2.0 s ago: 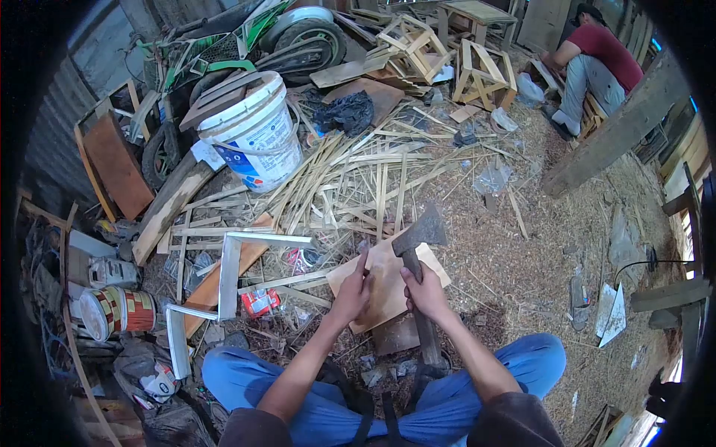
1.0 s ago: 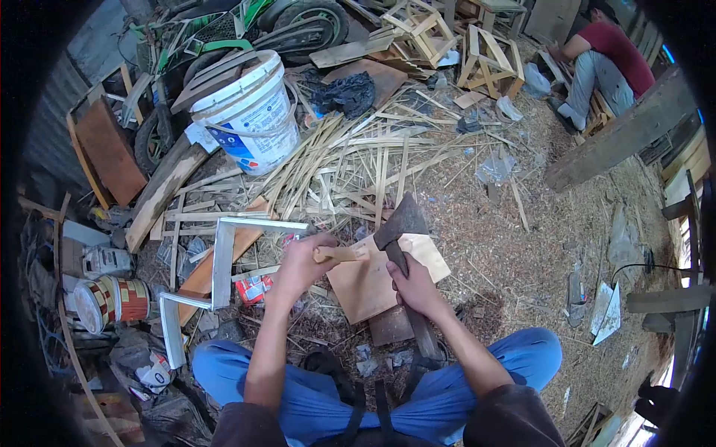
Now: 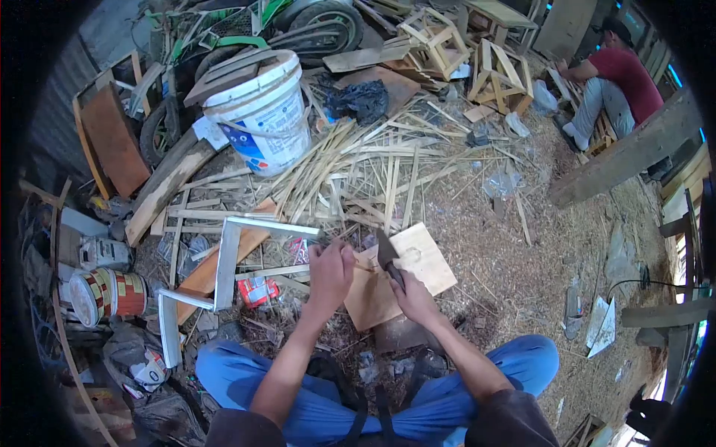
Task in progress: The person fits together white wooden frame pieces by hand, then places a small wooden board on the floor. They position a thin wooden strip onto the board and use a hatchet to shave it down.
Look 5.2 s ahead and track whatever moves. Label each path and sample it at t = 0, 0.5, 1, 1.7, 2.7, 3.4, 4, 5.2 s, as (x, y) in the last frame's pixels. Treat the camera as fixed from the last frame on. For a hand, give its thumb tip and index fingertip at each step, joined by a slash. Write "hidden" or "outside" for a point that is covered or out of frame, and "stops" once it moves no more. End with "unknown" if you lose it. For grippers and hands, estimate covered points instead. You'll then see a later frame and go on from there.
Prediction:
hatchet: (397, 277) (391, 283) (388, 288) (397, 275) (428, 275) (430, 269) (439, 264) (430, 265)
short wooden slat: (360, 263) (356, 270) (353, 270) (356, 266) (395, 265) stops
left hand: (348, 248)/(347, 249) (350, 259)/(350, 258) (351, 265)/(353, 260) (333, 251)/(340, 251) (376, 286)/(381, 265) (376, 282)/(382, 271) stops
right hand: (393, 282)/(397, 271) (390, 287)/(393, 273) (386, 290)/(391, 278) (389, 277)/(396, 265) (423, 273)/(430, 261) (424, 266)/(429, 255) (433, 261)/(435, 259) (426, 264)/(431, 266)

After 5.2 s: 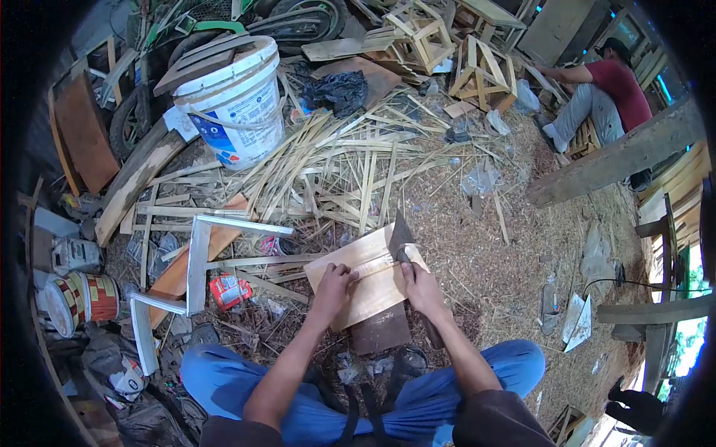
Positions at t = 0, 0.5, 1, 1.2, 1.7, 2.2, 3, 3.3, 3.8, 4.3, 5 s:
hatchet: (408, 266) (400, 266) (406, 272) (411, 267) (410, 272) (408, 276) (407, 270) (411, 260) (398, 271) (400, 275) (365, 291)
left hand: (353, 282)/(358, 276) (351, 284)/(352, 279) (352, 283)/(354, 277) (352, 285)/(354, 277) (351, 280)/(352, 276) (352, 279)/(353, 276) (352, 278)/(353, 273) (350, 280)/(352, 276) (352, 281)/(353, 276) (347, 282)/(343, 268) (335, 289)/(334, 277)
right hand: (405, 265)/(409, 266) (398, 264)/(405, 267) (404, 269)/(403, 270) (410, 265)/(408, 272) (407, 273)/(411, 274) (407, 273)/(413, 270) (403, 271)/(409, 270) (408, 258)/(402, 264) (398, 271)/(402, 275) (400, 273)/(404, 276) (366, 286)/(369, 290)

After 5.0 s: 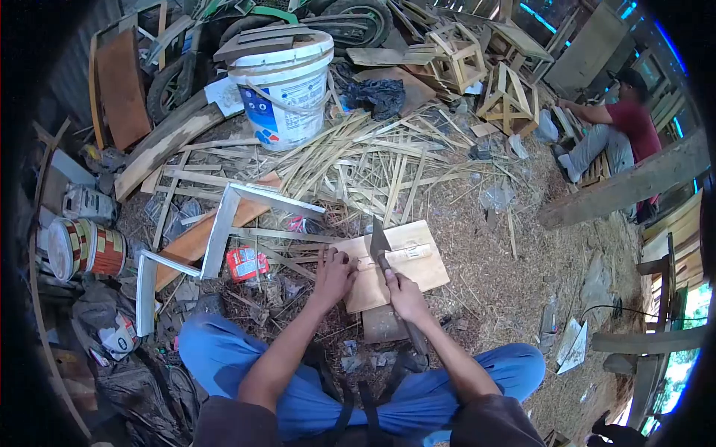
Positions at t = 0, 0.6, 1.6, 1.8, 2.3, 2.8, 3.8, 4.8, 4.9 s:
hatchet: (388, 274) (386, 276) (414, 261) (431, 256) (438, 259) (446, 270) (418, 262) stops
short wooden slat: (393, 257) (392, 256) (390, 258) (393, 257) (395, 255) (403, 246) (409, 233) (404, 248) (404, 247)
left hand: (355, 273)/(356, 262) (346, 280)/(354, 264) (354, 274)/(356, 260) (367, 272)/(366, 252) (372, 268)/(373, 254) (382, 260)/(384, 248) (376, 248)/(375, 238) (385, 251)/(379, 230) (383, 249)/(377, 225)
right hand: (389, 270)/(389, 277) (383, 273)/(385, 282) (414, 255)/(409, 277) (431, 246)/(423, 268) (433, 265)/(443, 268) (443, 282)/(453, 269) (428, 245)/(447, 218) (431, 254)/(437, 249) (429, 254)/(434, 250)

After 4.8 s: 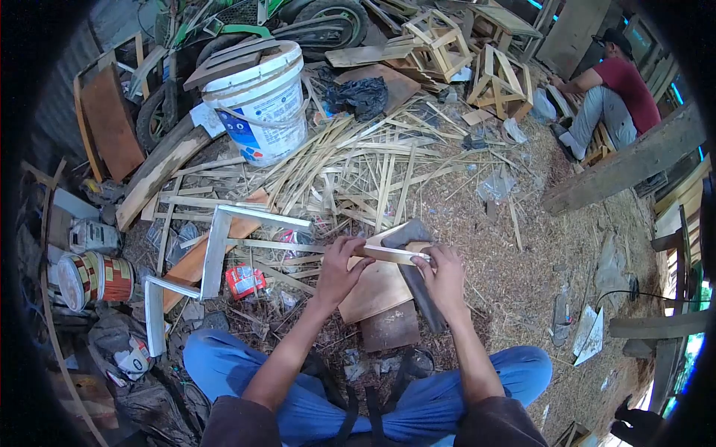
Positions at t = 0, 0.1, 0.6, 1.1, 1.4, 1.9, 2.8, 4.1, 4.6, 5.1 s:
short wooden slat: (392, 255) (391, 254) (383, 253) (382, 244) (348, 232) stops
long thin bamboo strip: (284, 246) (284, 246) (284, 246) (284, 246) (284, 246) (284, 246) (258, 257) (401, 214) (423, 240) (373, 189)
left hand: (370, 261)/(361, 240) (368, 258)/(358, 235) (364, 255)/(351, 220) (338, 262)/(324, 235) (306, 285)/(306, 265) (298, 295)/(303, 286) (305, 281)/(306, 266) (330, 291)/(331, 255) (333, 263)/(336, 240) (392, 290)/(387, 275)
right hand: (418, 260)/(425, 254) (415, 260)/(422, 255) (405, 265)/(414, 254) (388, 260)/(392, 243) (342, 277)/(344, 248) (338, 285)/(335, 262) (314, 294)/(315, 285) (422, 239)/(424, 236) (442, 259)/(442, 257) (402, 278)/(413, 261)

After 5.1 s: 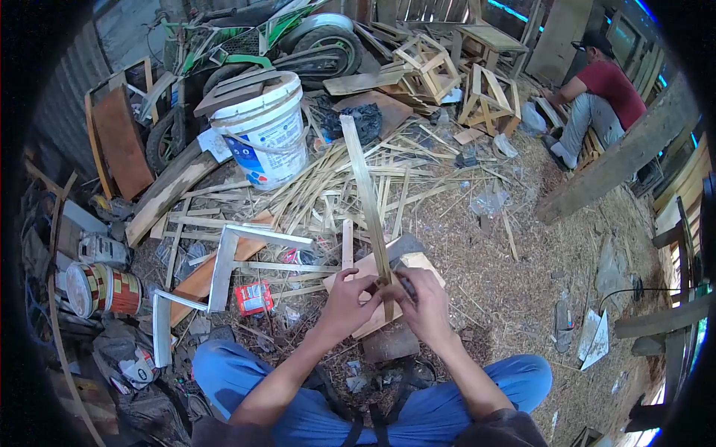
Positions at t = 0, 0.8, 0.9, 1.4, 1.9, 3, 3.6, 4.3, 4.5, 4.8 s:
hatchet: (407, 277) (407, 277) (407, 277) (407, 277) (407, 277) (407, 277) (407, 277) (410, 268) (416, 267) (424, 268)
short wooden slat: (348, 248) (348, 248) (348, 248) (348, 248) (348, 248) (348, 248) (348, 248) (348, 244) (355, 249) (356, 265)
long thin bamboo strip: (368, 207) (372, 197) (374, 203) (353, 230) (348, 265) (350, 270) (267, 307) stops
thin bamboo sliver: hidden (431, 281) (439, 296) (421, 291) (417, 306) (417, 306) hidden hidden hidden hidden
left hand: (386, 295)/(382, 282) (339, 269)/(338, 264) (326, 263)/(324, 259) (319, 254)/(323, 244) (316, 276)/(327, 262) (326, 272)/(334, 266) (327, 286)/(326, 264) (355, 277)/(354, 264) (354, 258)/(354, 250) (352, 263)/(355, 260)
right hand: (394, 282)/(403, 267) (442, 261)/(442, 257) (466, 253)/(466, 250) (433, 276)/(433, 275) (437, 274)/(452, 239) (427, 252)/(429, 253) (389, 272)/(391, 253) (401, 281)/(404, 251) (407, 270)/(415, 245) (415, 259)/(430, 236)

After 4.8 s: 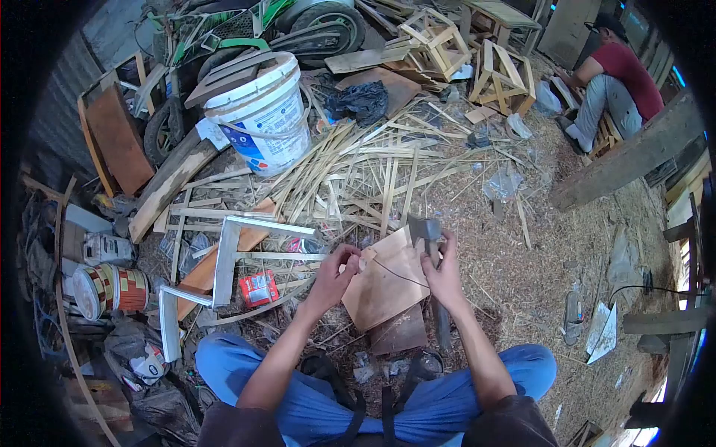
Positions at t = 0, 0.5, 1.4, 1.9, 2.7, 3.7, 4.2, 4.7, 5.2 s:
hatchet: (433, 263) (420, 265) (425, 274) (424, 275) (412, 290) (420, 296) (418, 289) (422, 293) (416, 292)
short wooden slat: (360, 259) (377, 252) (384, 251) (386, 257) (381, 260) (384, 263) (389, 265) (394, 270) (382, 275)
left hand: (356, 258)/(359, 254) (365, 264)/(365, 249) (392, 266)/(384, 248) (389, 268)/(383, 244) (384, 270)/(377, 248) (386, 276)/(384, 252) (390, 276)/(389, 252) (396, 277)/(395, 256) (384, 286)/(377, 265)
right hand: (424, 253)/(440, 228) (412, 260)/(423, 235) (422, 278)/(433, 248) (422, 283)/(433, 249) (400, 288)/(407, 248) (400, 285)/(410, 251) (404, 280)/(414, 254) (412, 289)/(419, 261) (402, 283)/(408, 265)

